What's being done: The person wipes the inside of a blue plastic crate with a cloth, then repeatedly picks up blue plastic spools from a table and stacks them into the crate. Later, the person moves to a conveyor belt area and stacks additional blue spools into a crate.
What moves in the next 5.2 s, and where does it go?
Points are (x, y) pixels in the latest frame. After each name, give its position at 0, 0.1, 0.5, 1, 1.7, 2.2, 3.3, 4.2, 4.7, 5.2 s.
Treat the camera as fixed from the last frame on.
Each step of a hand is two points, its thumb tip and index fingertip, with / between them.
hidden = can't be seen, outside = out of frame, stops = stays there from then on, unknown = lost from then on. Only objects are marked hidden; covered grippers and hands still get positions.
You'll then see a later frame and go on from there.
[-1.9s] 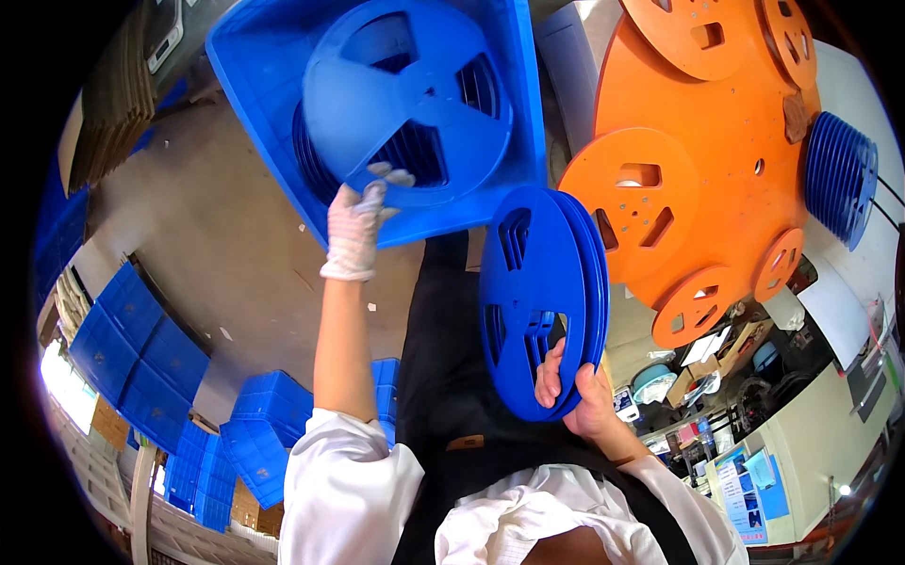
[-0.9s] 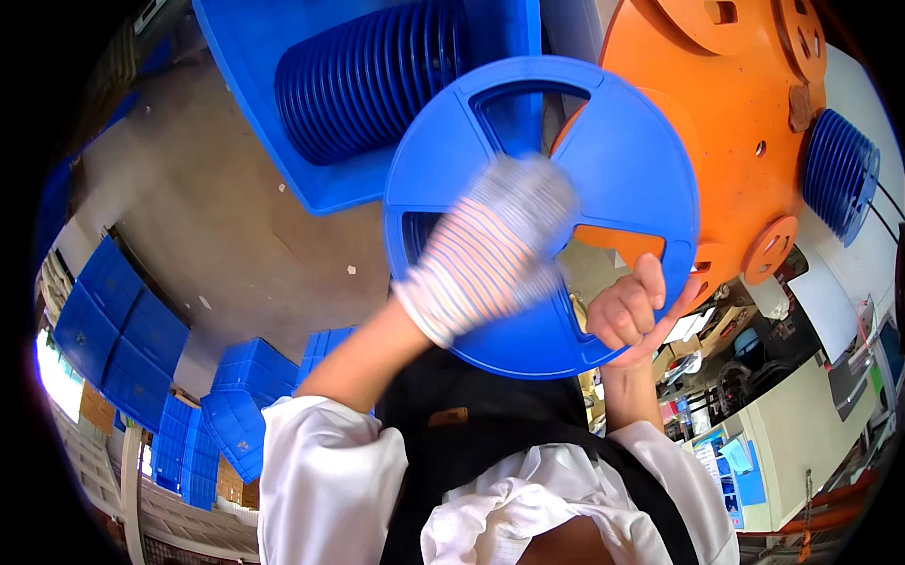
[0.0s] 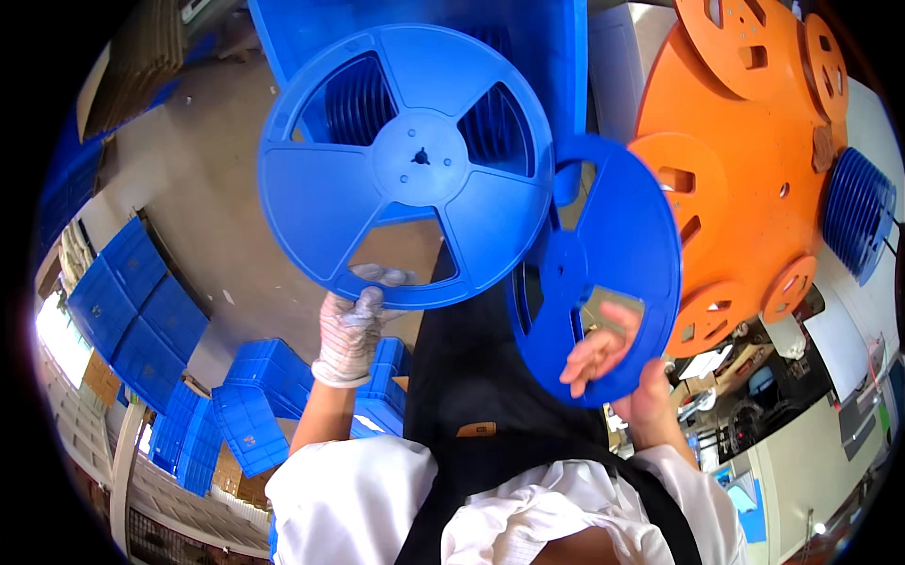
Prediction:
large blue three-window spool: (410, 164) (412, 154) (471, 115) (511, 91) hidden hidden hidden hidden hidden hidden
large blue three-window spool: (591, 268) (582, 288) (578, 281) (596, 260) (573, 218) (477, 156) (517, 96) hidden hidden hidden
left hand: (378, 290)/(375, 270) (377, 280)/(377, 261) (449, 198)/(452, 184) (494, 130)/(472, 117) (481, 340)/(508, 276) (431, 284)/(428, 272) (494, 149)/(478, 139) (409, 207)/(411, 199) (579, 296)/(583, 278) (700, 358)/(703, 352)
right hand: (671, 361)/(602, 299) (636, 385)/(587, 327) (554, 384)/(564, 345) (665, 355)/(624, 348) (712, 267)/(683, 287) (708, 292)/(637, 230) (653, 329)/(619, 295) (533, 384)/(529, 373) (529, 409)/(528, 401) (551, 402)/(547, 397)

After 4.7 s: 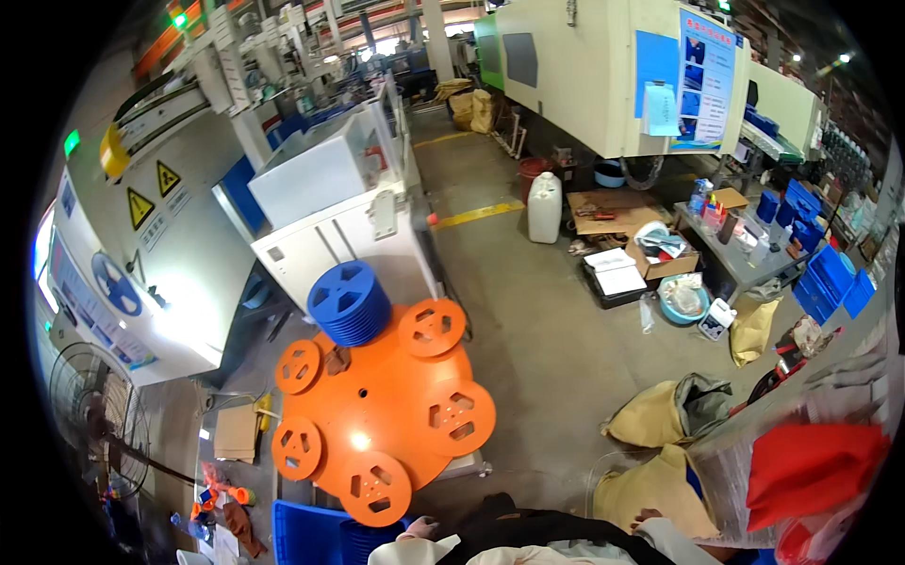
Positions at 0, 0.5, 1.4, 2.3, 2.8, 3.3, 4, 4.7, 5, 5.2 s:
left hand: (433, 524)/(429, 519) (486, 394)/(482, 393) (622, 286)/(617, 286) (749, 286)/(748, 288) (760, 294)/(757, 299) (763, 259)/(758, 262) (784, 274)/(781, 276) (830, 281)/(828, 284) (831, 271)/(829, 274) (837, 259)/(834, 261)
right hand: (628, 509)/(622, 510) (640, 474)/(638, 479) (722, 331)/(719, 338) (788, 385)/(783, 390) (823, 343)/(820, 345) (816, 315)/(814, 317) (827, 323)/(825, 328) (847, 313)/(845, 317) (859, 339)/(858, 339) (861, 324)/(860, 326)

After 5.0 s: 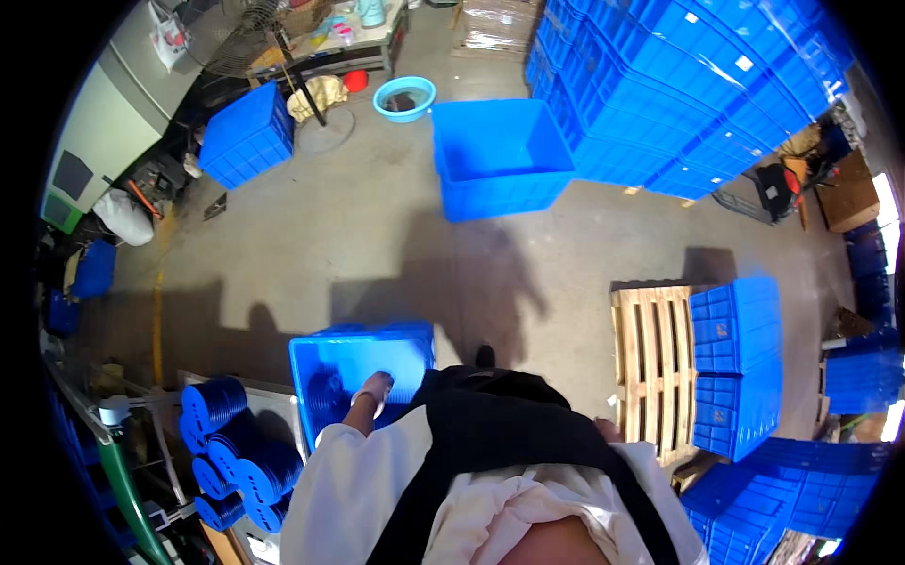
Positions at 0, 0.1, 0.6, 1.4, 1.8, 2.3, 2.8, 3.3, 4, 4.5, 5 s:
left hand: (383, 382)/(381, 379) (366, 319)/(363, 316) (352, 383)/(355, 377) (164, 322)/(168, 327) (176, 332)/(179, 335) (131, 352)/(134, 354) (94, 332)/(97, 336) (99, 348)/(102, 351) (82, 336)/(85, 338) (79, 325)/(82, 325) unknown
right hand: (582, 416)/(581, 419) (573, 357)/(570, 359) (481, 208)/(483, 204) (244, 200)/(250, 200) (170, 228)/(174, 227) (127, 250)/(130, 251) (105, 262)/(107, 262) (85, 290)/(86, 289) unknown

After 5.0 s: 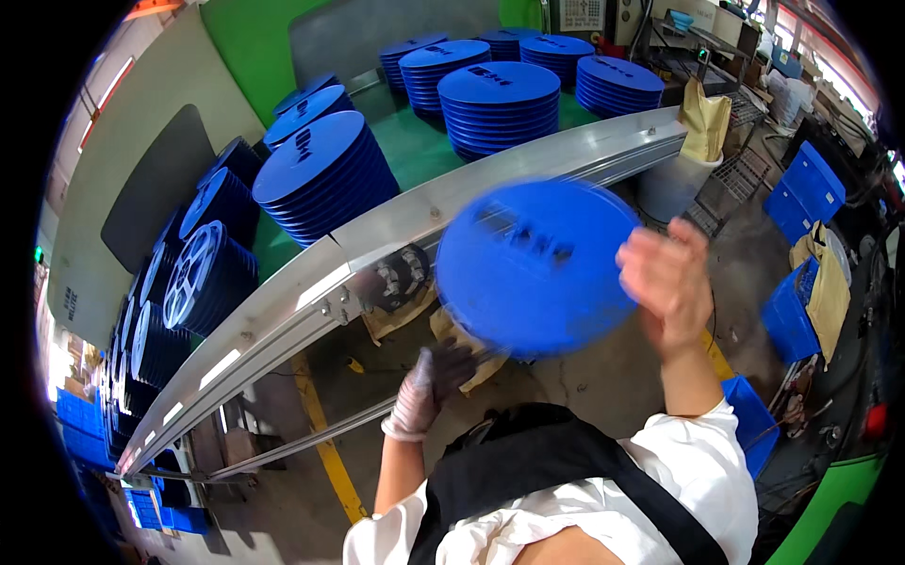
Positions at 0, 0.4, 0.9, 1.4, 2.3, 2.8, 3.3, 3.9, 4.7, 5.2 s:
small blue spoked spool: (539, 266) (546, 299) (532, 285) (545, 248) (478, 76) (470, 85) (530, 159) (571, 176) (499, 80) (484, 80)
left hand: (418, 349)/(455, 341) (469, 286)/(490, 266) (455, 287)/(480, 271) (440, 291)/(476, 271) (407, 342)/(442, 314) (405, 342)/(456, 309) (500, 206)/(503, 173) (547, 226)/(546, 200) (422, 317)/(403, 273) (417, 421)/(404, 389)
right hand: (626, 277)/(621, 278) (617, 309)/(630, 271) (614, 295)/(587, 286) (642, 281)/(619, 242) (532, 148)/(530, 144) (532, 156)/(523, 142) (626, 213)/(638, 134) (680, 228)/(682, 154) (532, 99)/(538, 66) (517, 98)/(530, 83)

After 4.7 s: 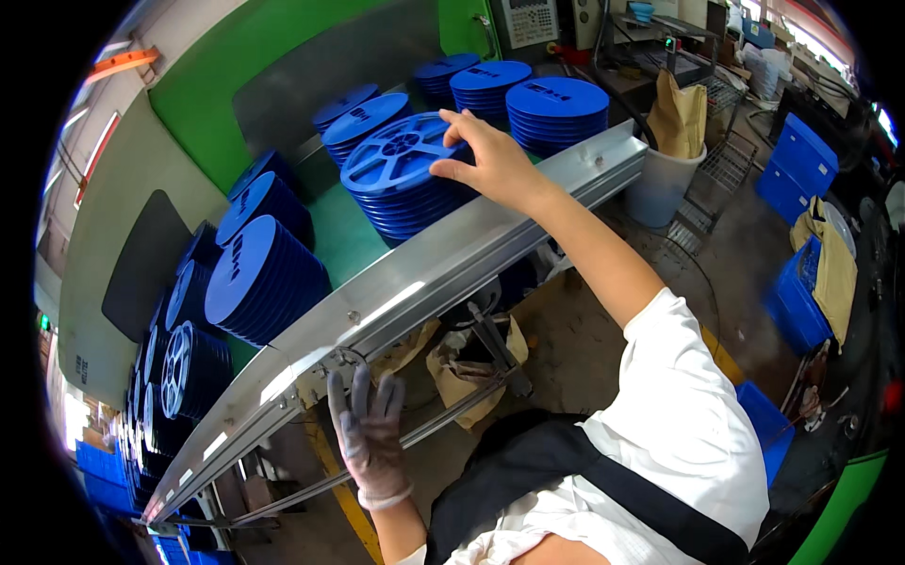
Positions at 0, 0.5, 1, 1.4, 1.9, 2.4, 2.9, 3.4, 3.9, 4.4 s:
left hand: (345, 420)/(334, 373) (371, 493)/(364, 462) (361, 521)/(360, 490) outside outside outside outside (140, 525)/(138, 513) (140, 470)/(153, 470) (109, 484)/(109, 476)
right hand: (431, 173)/(441, 125) (419, 172)/(437, 146) (437, 323)/(429, 280) (430, 517)/(414, 514) (433, 484)/(439, 477) (283, 547)/(285, 542) (266, 529)/(268, 524) (157, 526)/(153, 521) (131, 473)/(140, 469) (112, 482)/(113, 479)

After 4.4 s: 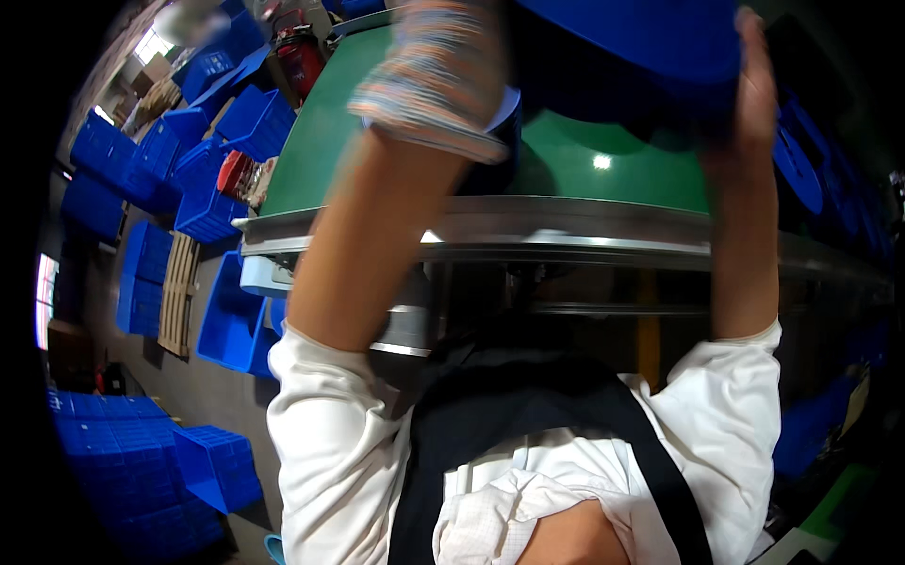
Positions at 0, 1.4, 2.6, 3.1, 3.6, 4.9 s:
stack of small blue spools: (622, 64) (390, 18) (335, 381) (397, 311) (410, 287) hidden
stack of small blue spools: (492, 145) (391, 112) (368, 427) (384, 327) (389, 302) hidden
left hand: outside (295, 73)/(315, 32) (305, 413)/(320, 392) (362, 329)/(376, 328) (394, 323)/(394, 322) (348, 389)/(360, 384)
right hand: (735, 25)/(679, 3) outside/(418, 6) (355, 337)/(350, 349) (408, 309)/(401, 315) (408, 304)/(400, 304) (386, 402)/(390, 392)

